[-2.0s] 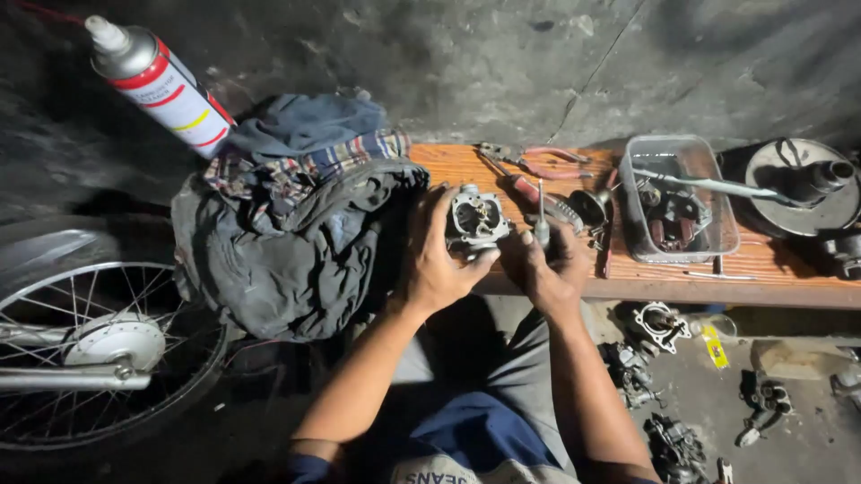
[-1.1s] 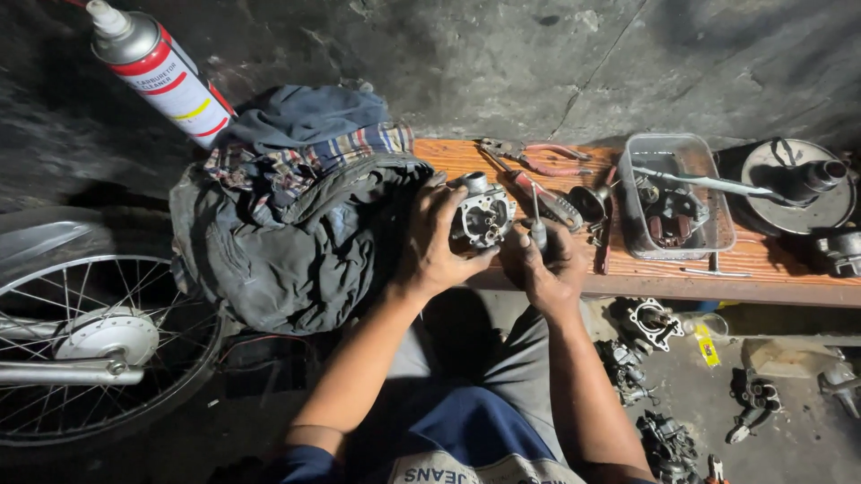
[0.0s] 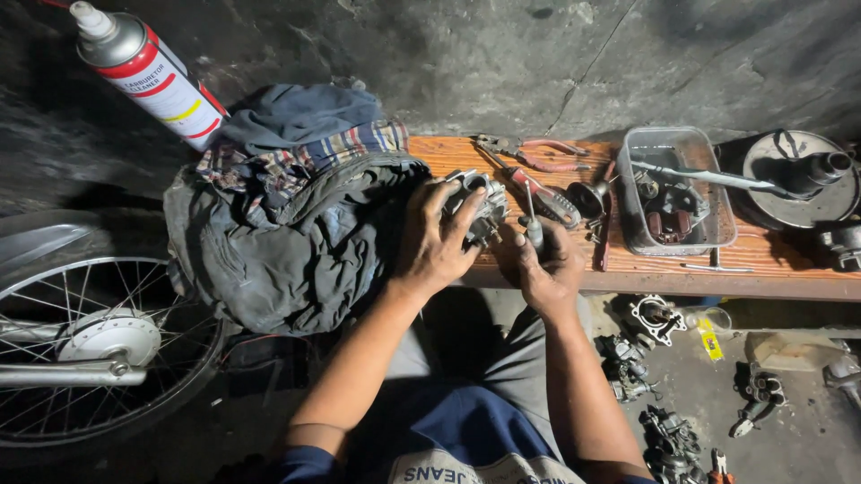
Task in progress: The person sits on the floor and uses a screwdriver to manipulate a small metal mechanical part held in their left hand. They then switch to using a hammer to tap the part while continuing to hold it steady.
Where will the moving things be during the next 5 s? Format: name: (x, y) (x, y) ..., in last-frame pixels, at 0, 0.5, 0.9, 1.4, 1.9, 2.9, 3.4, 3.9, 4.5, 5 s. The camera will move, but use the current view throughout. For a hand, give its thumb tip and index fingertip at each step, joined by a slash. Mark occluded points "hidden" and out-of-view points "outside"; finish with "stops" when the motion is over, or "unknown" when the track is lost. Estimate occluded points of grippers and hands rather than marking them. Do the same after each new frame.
metal carburetor body: (478, 206) (475, 212) (472, 191) (467, 181) stops
small gray-handled screwdriver: (533, 226) (535, 225) (539, 218) (530, 223) (524, 238) (528, 242) (527, 242) (522, 243) stops
left hand: (474, 229)/(482, 199) (480, 230)/(496, 207) (480, 218)/(457, 155) (470, 206)/(461, 157) (466, 203)/(467, 163) (468, 199)/(476, 167) (467, 199)/(478, 168) (463, 203)/(473, 170) (466, 202)/(470, 171) (468, 212)/(470, 174)
right hand: (521, 235)/(526, 223) (531, 234)/(537, 213) (539, 232)/(546, 209) (530, 236)/(532, 217) (533, 249)/(528, 237) (530, 254)/(531, 247) (527, 255)/(531, 258) (523, 261)/(521, 239) stops

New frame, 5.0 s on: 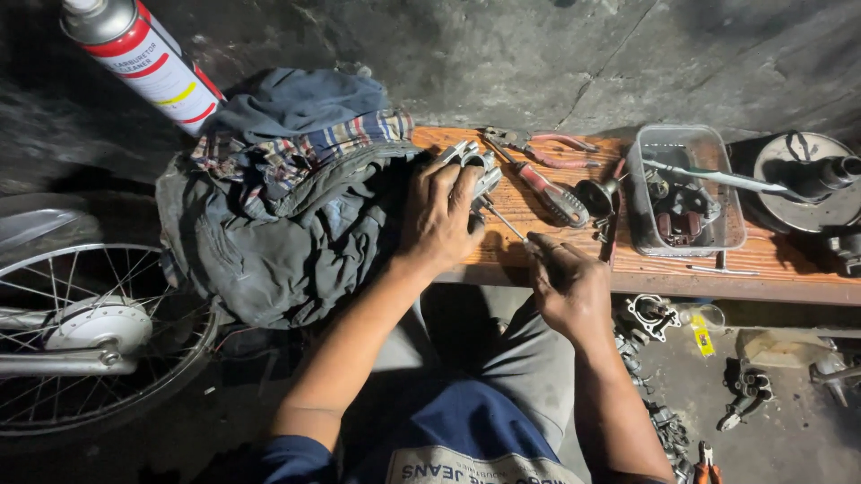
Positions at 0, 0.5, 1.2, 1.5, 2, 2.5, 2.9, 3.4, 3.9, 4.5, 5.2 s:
small gray-handled screwdriver: (526, 243) (524, 242) (524, 234) (527, 240) (530, 237) (532, 236) (531, 232) (530, 229) stops
left hand: (473, 210)/(478, 171) (494, 216)/(479, 168) (502, 203)/(475, 164) (502, 205)/(474, 162) (495, 212)/(478, 156) (506, 202)/(492, 150) (519, 201)/(492, 154) (519, 199)/(491, 158) (517, 194)/(494, 155) (518, 193)/(496, 155) (511, 184)/(492, 156)
right hand: (528, 259)/(523, 236) (527, 261)/(523, 238) (525, 256)/(520, 229) (524, 252)/(522, 234) (538, 259)/(532, 235) (537, 255)/(532, 227) (537, 252)/(534, 226) (539, 249)/(534, 227) stops

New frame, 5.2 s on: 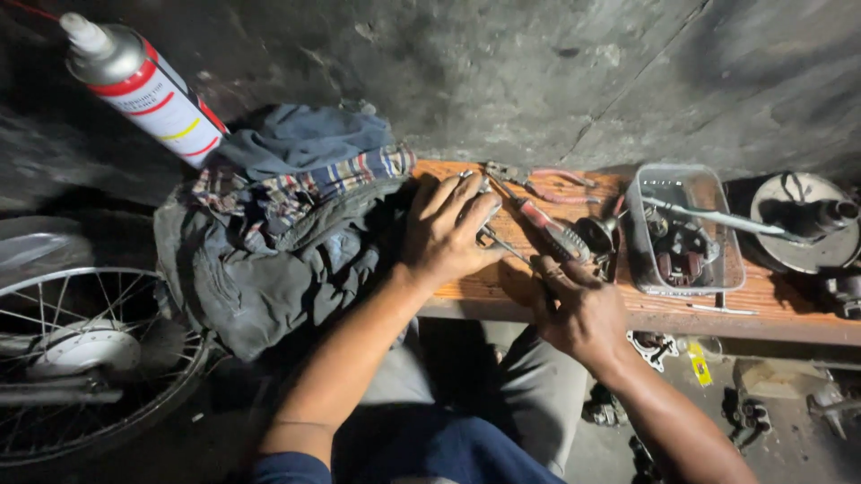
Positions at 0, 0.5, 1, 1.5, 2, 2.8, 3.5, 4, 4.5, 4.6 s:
metal carburetor body: (478, 206) (479, 210) (476, 213) (474, 214) (477, 223) (476, 237) stops
small gray-handled screwdriver: (531, 263) (534, 267) (542, 265) hidden hidden (516, 284) stops
red-handled pliers: (533, 180) (533, 180) (533, 180) (533, 180) (533, 180) (535, 188) (549, 167) (620, 124) (569, 255) (547, 276)
left hand: (514, 230)/(496, 204) (513, 238)/(491, 201) (483, 249)/(497, 199) (488, 230)/(480, 202) (490, 230)/(450, 199) (486, 228)/(453, 214) stops
right hand: (538, 287)/(537, 263) (536, 286)/(532, 257) (534, 288)/(540, 250) (501, 277)/(514, 250) (521, 267)/(530, 251) (525, 204)/(555, 206) (567, 192)/(583, 172) (658, 185)/(636, 195) (499, 296)/(503, 290) (512, 328)/(517, 323)

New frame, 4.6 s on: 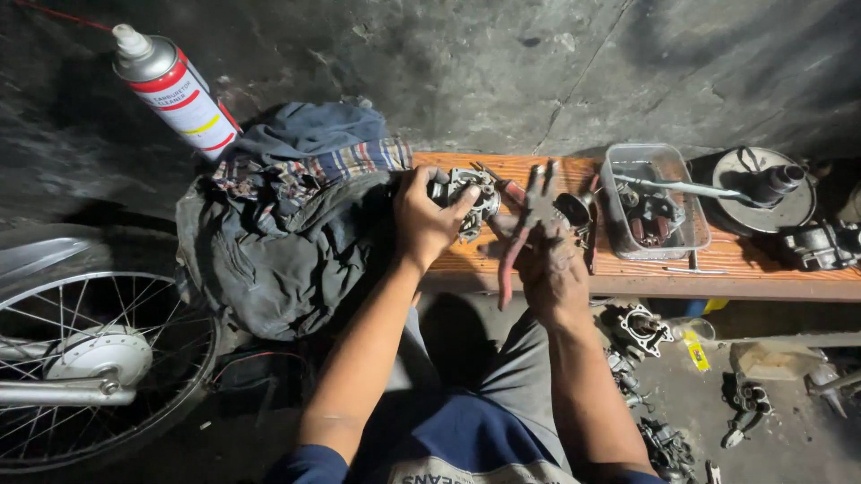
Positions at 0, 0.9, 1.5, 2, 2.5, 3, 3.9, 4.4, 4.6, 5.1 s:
red-handled pliers: (529, 219) (527, 214) (514, 223) (513, 223) (513, 224) (515, 222) (512, 216) (513, 214) stops
left hand: (475, 190)/(444, 184) (481, 202)/(449, 175) (486, 210)/(464, 176) (485, 212)/(463, 180) (486, 218)/(465, 181) (484, 214)/(465, 179) (489, 230)/(470, 174) stops
right hand: (500, 256)/(504, 254) (522, 259)/(532, 222) (512, 279)/(525, 241) (509, 272)/(518, 244) (517, 260)/(524, 251) (523, 261)/(531, 247) (493, 268)/(517, 228) (510, 258)/(527, 230) (509, 256)/(526, 227) (525, 257)/(531, 223)

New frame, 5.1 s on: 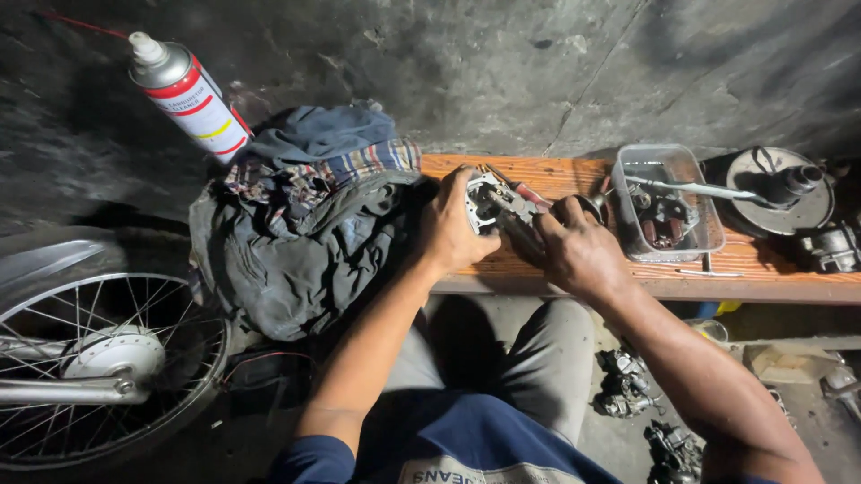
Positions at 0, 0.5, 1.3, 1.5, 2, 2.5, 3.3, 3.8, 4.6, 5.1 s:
metal carburetor body: (483, 203) (483, 204) (480, 203) (481, 202) (481, 203) (478, 198) (467, 187) (457, 163) (465, 180) (460, 182)
red-handled pliers: (526, 212) (533, 212) (530, 202) (532, 199) (533, 198) (529, 196) (536, 215) (522, 225) (523, 183) (520, 182)
left hand: (494, 234)/(477, 172) (493, 235)/(484, 176) (491, 234)/(483, 173) (489, 234)/(480, 174) (491, 236)/(482, 178) (488, 228)/(477, 174) (478, 205)/(470, 175) (457, 179)/(474, 168) (471, 198)/(467, 177) (473, 202)/(452, 170)
right hand: (535, 259)/(540, 225) (547, 239)/(547, 219) (561, 241)/(548, 206) (566, 241)/(550, 202) (571, 237)/(550, 199) (558, 225)/(555, 203) (523, 261)/(516, 242) (515, 276)/(506, 260) (515, 199)/(532, 193) (517, 202)/(527, 190)

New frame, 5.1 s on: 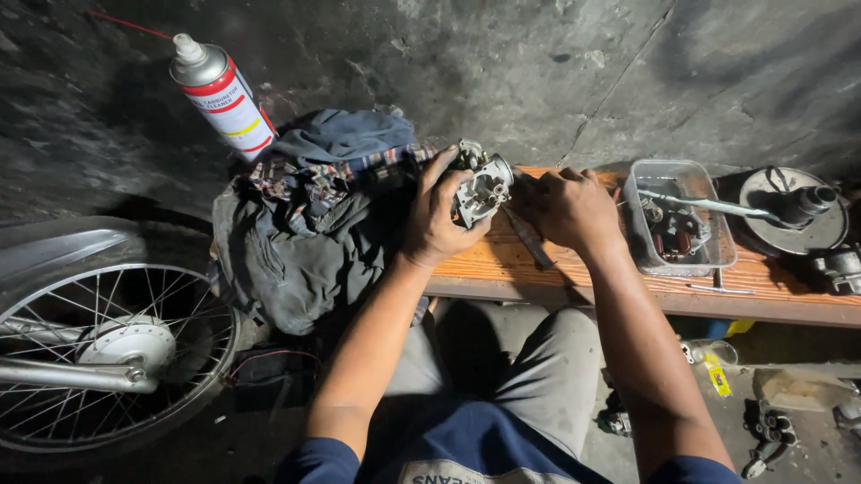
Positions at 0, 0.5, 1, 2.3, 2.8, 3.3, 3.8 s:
left hand: (490, 205)/(471, 172) (492, 203)/(480, 178) (501, 217)/(497, 183) (485, 205)/(450, 150) (483, 207)/(450, 153) stops
right hand: (531, 208)/(542, 197) (497, 212)/(509, 207) (514, 207)/(517, 211) (524, 200)/(525, 192) (523, 198)/(528, 191) (522, 194)/(520, 190) (531, 193)/(523, 188)

